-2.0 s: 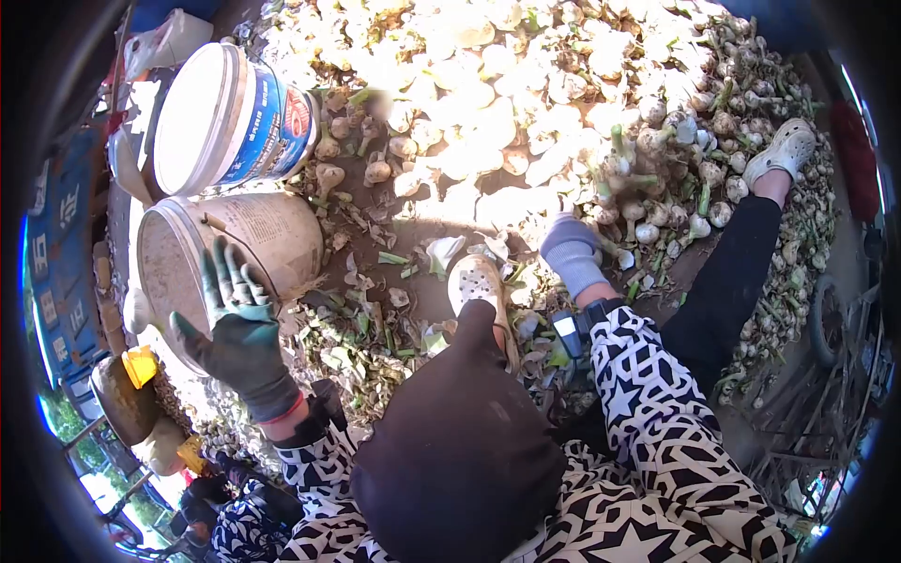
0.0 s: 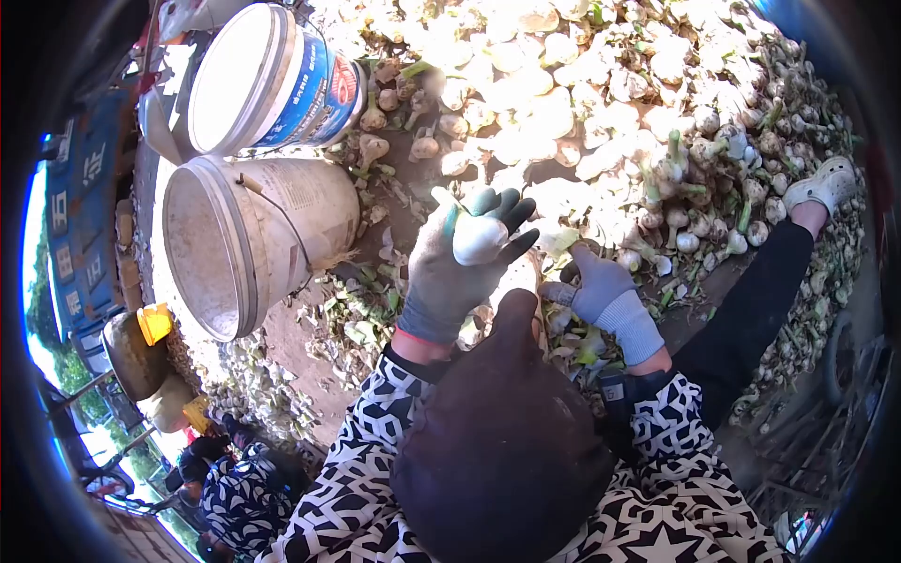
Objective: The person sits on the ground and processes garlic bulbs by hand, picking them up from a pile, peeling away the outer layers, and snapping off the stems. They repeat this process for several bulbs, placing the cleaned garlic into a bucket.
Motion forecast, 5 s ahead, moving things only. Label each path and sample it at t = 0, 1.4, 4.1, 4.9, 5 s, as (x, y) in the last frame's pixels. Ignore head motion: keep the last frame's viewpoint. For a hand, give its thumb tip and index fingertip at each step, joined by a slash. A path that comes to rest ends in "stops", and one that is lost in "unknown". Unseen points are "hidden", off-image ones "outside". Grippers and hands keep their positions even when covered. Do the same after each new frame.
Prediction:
garlic bulb: (479, 238) (170, 285) hidden hidden hidden
garlic bulb: hidden (634, 262) (628, 262) (525, 237) (519, 239)
left hand: (446, 207)/(489, 193) (193, 279)/(172, 265) (360, 227)/(370, 196) (543, 264)/(517, 190) (521, 245)/(513, 194)
right hand: (563, 273)/(574, 265) (639, 265)/(651, 239) (627, 270)/(640, 252) (549, 228)/(548, 218) (551, 234)/(545, 229)

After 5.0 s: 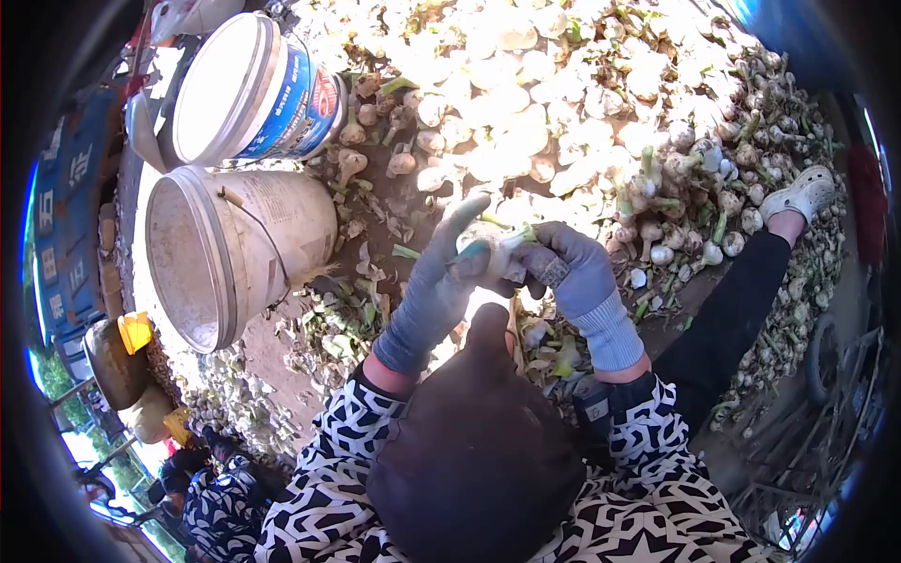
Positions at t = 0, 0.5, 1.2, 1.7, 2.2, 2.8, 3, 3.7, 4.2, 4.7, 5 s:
garlic bulb: (490, 255) (484, 256) (412, 237) (384, 226) (440, 216) (433, 221) (451, 227) (432, 239) (157, 286) hidden hidden
garlic bulb: hidden hidden hidden hidden hidden hidden hidden hidden hidden (467, 217) (460, 234)
left hand: (491, 261)/(484, 211) (476, 240)/(481, 218) (392, 209)/(425, 175) (373, 206)/(396, 179) (457, 245)/(455, 209) (429, 236)/(438, 219) (420, 230)/(433, 220) (410, 238)/(431, 228) (144, 299)/(112, 290) (473, 242)/(449, 193) (465, 251)/(438, 205)
right hand: (521, 250)/(516, 245) (510, 264)/(488, 264) (535, 339)/(530, 303) (473, 316)/(469, 325) (436, 249)/(481, 237) (522, 223)/(518, 233) (478, 246)/(488, 251) (512, 273)/(512, 273) (507, 188)/(496, 158) (467, 223)/(480, 201) (475, 221)/(482, 219)

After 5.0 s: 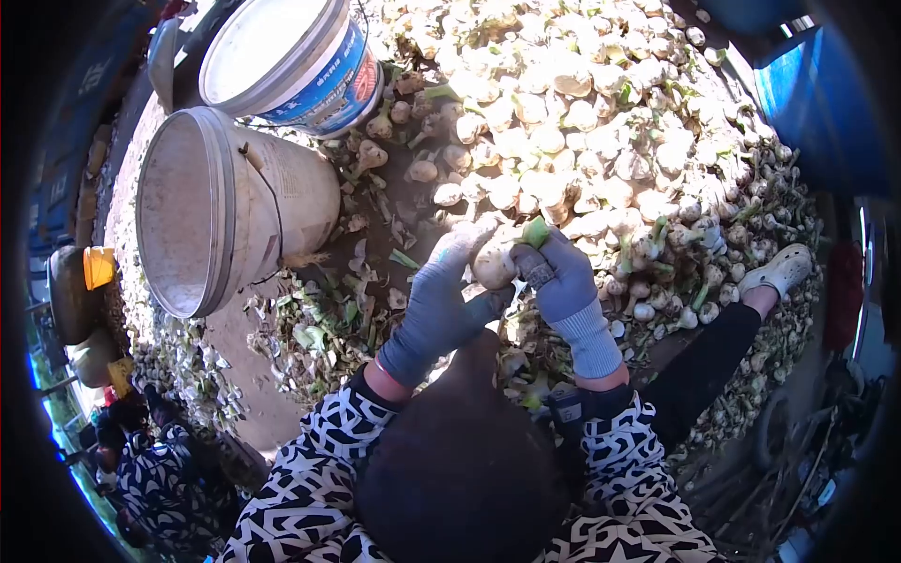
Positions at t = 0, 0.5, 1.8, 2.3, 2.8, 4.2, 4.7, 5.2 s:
garlic bulb: (497, 262) (484, 282) (429, 228) (165, 238) hidden hidden hidden hidden
garlic bulb: hidden hidden (529, 237) (518, 239) (504, 267) (481, 294) (483, 296) (425, 246)
left hand: (499, 278)/(486, 229) (499, 278)/(499, 256) (389, 206)/(420, 185) (218, 212)/(156, 184) (518, 311)/(504, 231) (509, 308)/(495, 260) (475, 271)/(500, 264) (411, 212)/(436, 205)
right hand: (514, 253)/(517, 252) (503, 289)/(487, 296) (677, 412)/(653, 402) (534, 269)/(545, 240) (515, 267)/(489, 253) (516, 315)/(496, 303) (615, 326)/(582, 305) (512, 320)/(524, 263)

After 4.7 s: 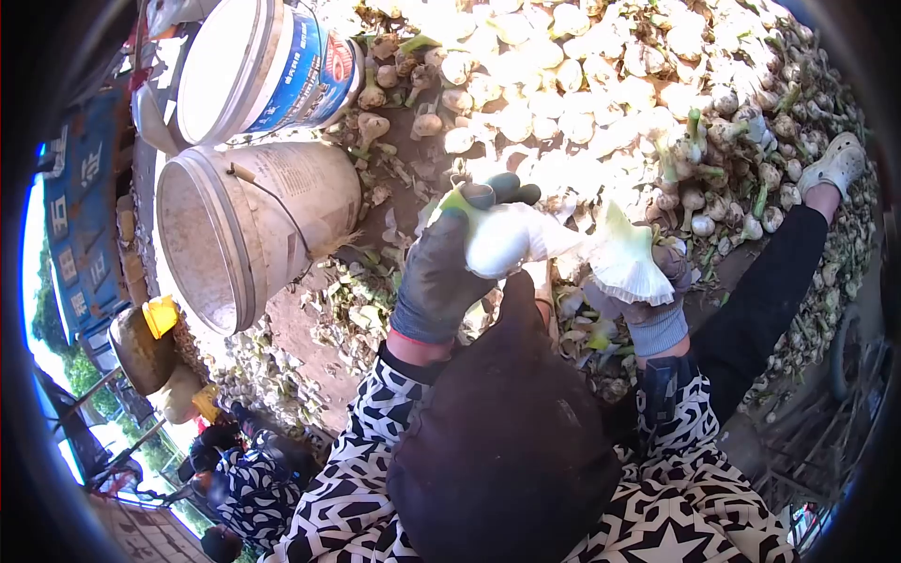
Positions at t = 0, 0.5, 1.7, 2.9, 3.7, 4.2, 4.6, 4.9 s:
garlic bulb: (493, 242) (424, 203) (443, 198) hidden hidden hidden hidden hidden
garlic bulb: hidden hidden hidden hidden (525, 155) (527, 184) (521, 211) (495, 226)
left hand: (458, 219)/(493, 203) (391, 173)/(417, 157) (404, 189)/(436, 175) (510, 188)/(472, 149) (539, 173)/(509, 141) (526, 199)/(512, 163) (498, 187)/(510, 183) (506, 220)/(509, 183)
right hand: (660, 249)/(618, 230) (530, 264)/(530, 195) (467, 246)/(502, 214) (525, 135)/(525, 128) (568, 170)/(565, 169) (563, 177)/(557, 179) (556, 209)/(527, 209) (611, 228)/(576, 222)

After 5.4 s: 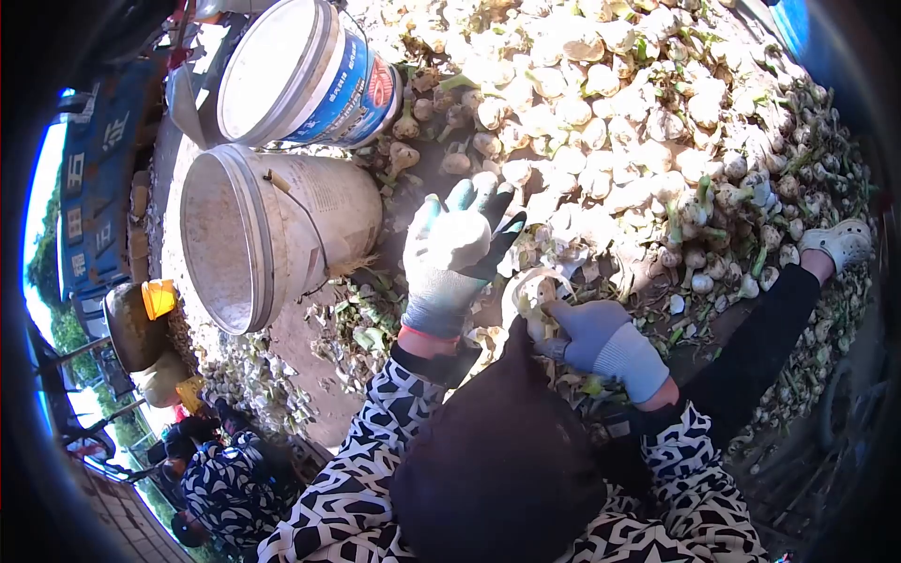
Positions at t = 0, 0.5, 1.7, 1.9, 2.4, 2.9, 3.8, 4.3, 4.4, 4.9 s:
garlic bulb: (459, 239) (454, 267) (479, 238) (479, 243) (474, 268) (470, 275) (423, 268) hidden hidden hidden
garlic bulb: (487, 145) (487, 145) (487, 145) (487, 145) (487, 145) (487, 145) (487, 145) (487, 145) (496, 162) (470, 219)
left hand: (427, 203)/(464, 183) (452, 248)/(465, 209) (442, 233)/(465, 204) (453, 243)/(458, 211) (457, 250)/(478, 226) (455, 251)/(476, 226) (379, 236)/(410, 198) (348, 231)/(305, 192) (480, 226)/(433, 181) (515, 254)/(500, 207)
right hand: (545, 348)/(539, 319) (502, 278)/(507, 241) (503, 255)/(521, 259) (504, 259)/(522, 258) (499, 290)/(524, 284) (527, 264)/(545, 273) (531, 303)/(533, 299) (513, 186)/(503, 168) (509, 183)/(499, 170) (529, 222)/(531, 229)

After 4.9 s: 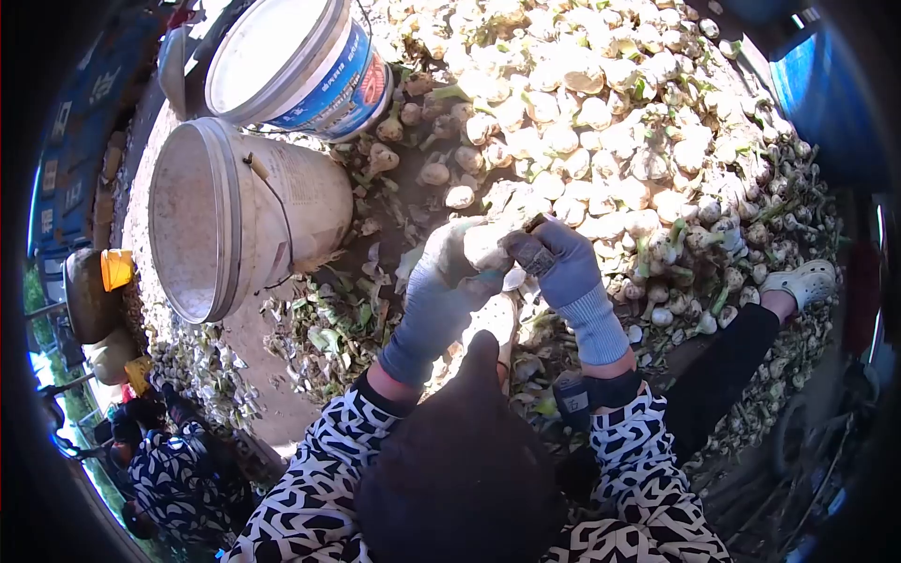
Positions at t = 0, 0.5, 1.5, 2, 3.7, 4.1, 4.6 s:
garlic bulb: (487, 246) (496, 282) (408, 252) (246, 105) hidden hidden hidden
garlic bulb: (460, 197) (460, 197) (460, 197) (460, 197) (480, 283) (466, 290) (454, 266)
left hand: (495, 276)/(486, 227) (479, 267)/(482, 233) (375, 215)/(415, 202) (205, 129)/(256, 74) (502, 286)/(504, 278) (455, 256)/(476, 256) (463, 265)/(427, 220)
right hand: (512, 246)/(512, 252) (519, 293)/(497, 289) (504, 323)/(511, 341) (493, 319)/(493, 311) (510, 286)/(481, 289) (570, 323)/(526, 317) (488, 303)/(523, 252)

